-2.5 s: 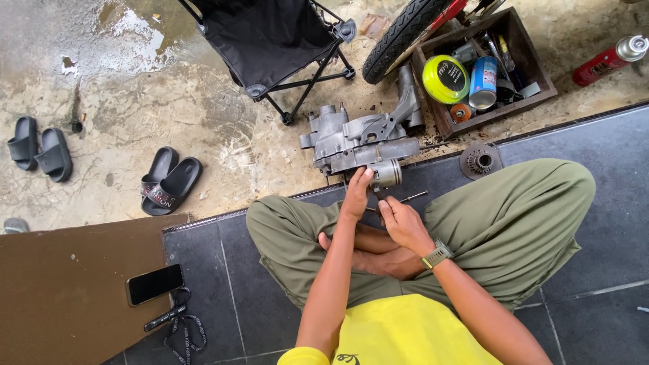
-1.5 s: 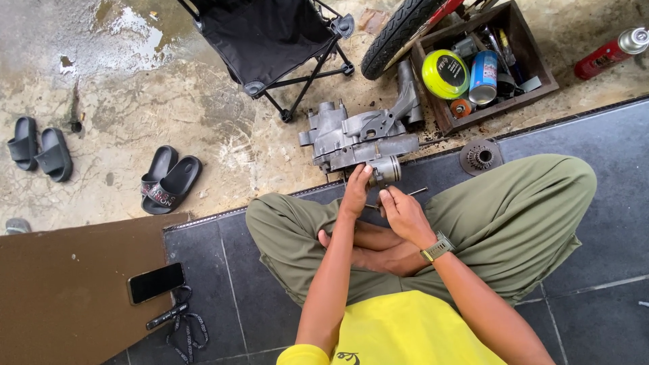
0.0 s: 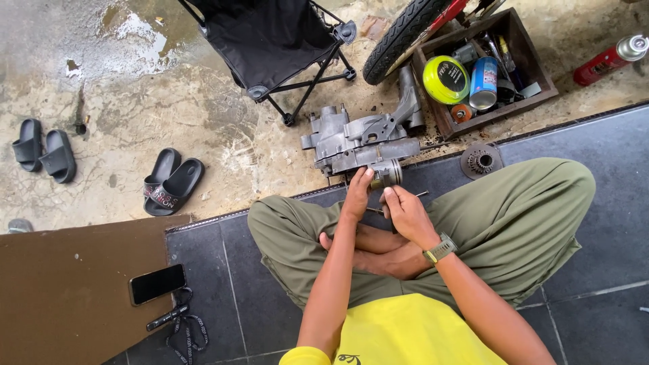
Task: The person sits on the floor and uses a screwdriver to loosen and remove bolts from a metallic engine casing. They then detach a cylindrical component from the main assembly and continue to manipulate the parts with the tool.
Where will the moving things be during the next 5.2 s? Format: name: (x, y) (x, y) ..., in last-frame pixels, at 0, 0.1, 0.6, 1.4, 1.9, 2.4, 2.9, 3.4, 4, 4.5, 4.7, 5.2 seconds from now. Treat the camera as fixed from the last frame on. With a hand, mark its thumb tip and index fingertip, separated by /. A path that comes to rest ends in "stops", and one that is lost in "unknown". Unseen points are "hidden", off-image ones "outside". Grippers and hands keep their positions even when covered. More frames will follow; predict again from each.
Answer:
small dark-handled brush tool: (392, 197) (392, 199) (393, 198) (397, 210) (394, 203) (393, 199) (395, 199) (395, 200) (397, 210) (395, 213) (396, 219) (397, 219)

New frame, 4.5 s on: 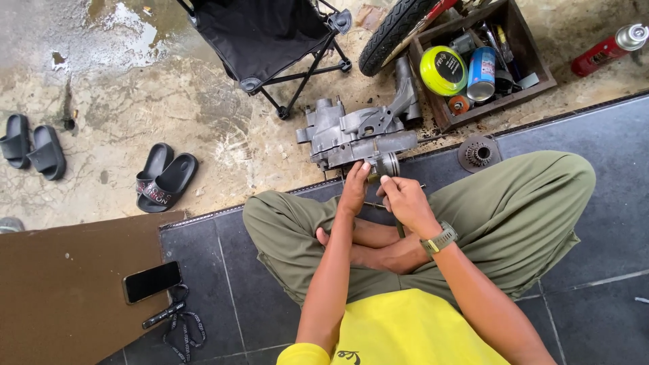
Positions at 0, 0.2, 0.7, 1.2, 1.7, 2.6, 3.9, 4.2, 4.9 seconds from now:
small dark-handled brush tool: (393, 208) (395, 214) (395, 214) (397, 210) (396, 211) (397, 193) (401, 193) (399, 193) (396, 189)
right hand: (382, 178)/(376, 197) (385, 190)/(380, 209) (385, 184)/(379, 204) (386, 178)/(379, 199) (385, 180)/(379, 199) (394, 192)/(392, 195) (394, 190)/(391, 194) (391, 190)/(388, 194) (388, 187)/(385, 191)

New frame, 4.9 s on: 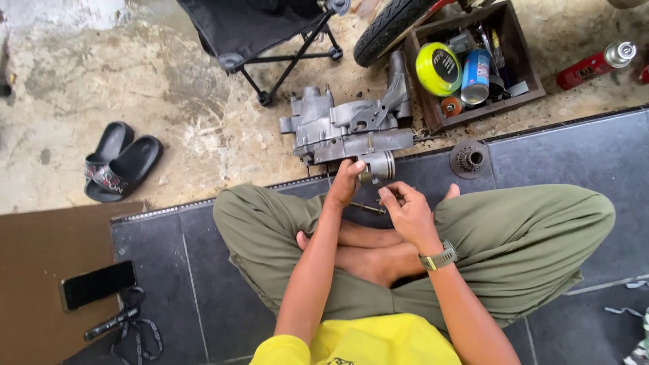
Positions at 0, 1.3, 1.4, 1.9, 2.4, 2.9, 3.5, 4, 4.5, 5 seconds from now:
small dark-handled brush tool: (392, 194) (395, 194) (396, 194) (397, 196) (394, 192) (392, 192) (391, 190) (427, 131) (396, 133) (399, 124)
left hand: (360, 169)/(360, 155) (367, 155)/(368, 166) (368, 155)/(373, 163) (369, 155)/(377, 158) (368, 156)/(377, 160) (351, 150)/(350, 144) (349, 152)/(349, 144) (344, 157)/(345, 152) (349, 135)/(370, 157) (353, 137)/(368, 154)
right hand: (384, 191)/(380, 195) (389, 191)/(384, 197) (388, 189)/(383, 197) (392, 195)/(387, 201) (390, 192)/(384, 199) (388, 193)/(383, 198) (387, 189)/(382, 195) (422, 133)/(424, 138) (391, 128)/(398, 130) (391, 122)/(398, 125)

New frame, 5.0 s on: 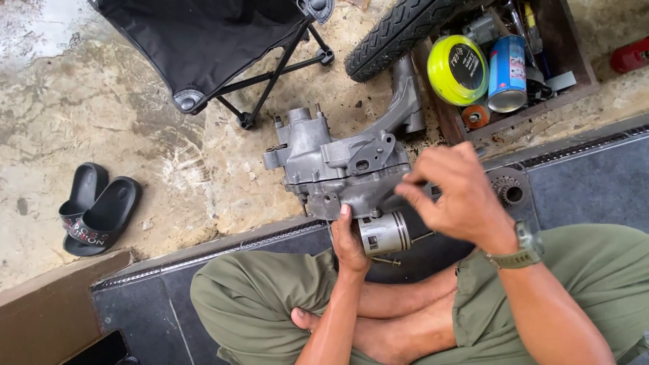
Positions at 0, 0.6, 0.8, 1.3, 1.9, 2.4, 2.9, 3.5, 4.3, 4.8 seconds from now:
small dark-handled brush tool: (408, 190) (414, 186) (418, 177) (399, 195) (399, 194) (422, 173) (401, 196) (388, 203) (401, 195) (409, 180)
left hand: (347, 200)/(369, 221) (346, 204)/(367, 220) (346, 204)/(365, 221) (345, 207)/(370, 202) (346, 210)/(364, 197) (346, 211)/(364, 199) (345, 210)/(362, 198) (344, 207)/(363, 192) (352, 222)/(358, 201) (345, 221)/(351, 205)
right hand: (397, 188)/(406, 188) (402, 180)/(412, 185) (408, 175)/(416, 182) (389, 198)/(401, 202) (389, 198)/(398, 201) (410, 176)/(422, 179) (385, 198)/(397, 197) (385, 204)/(400, 199) (394, 199)/(403, 193) (401, 177)/(416, 176)

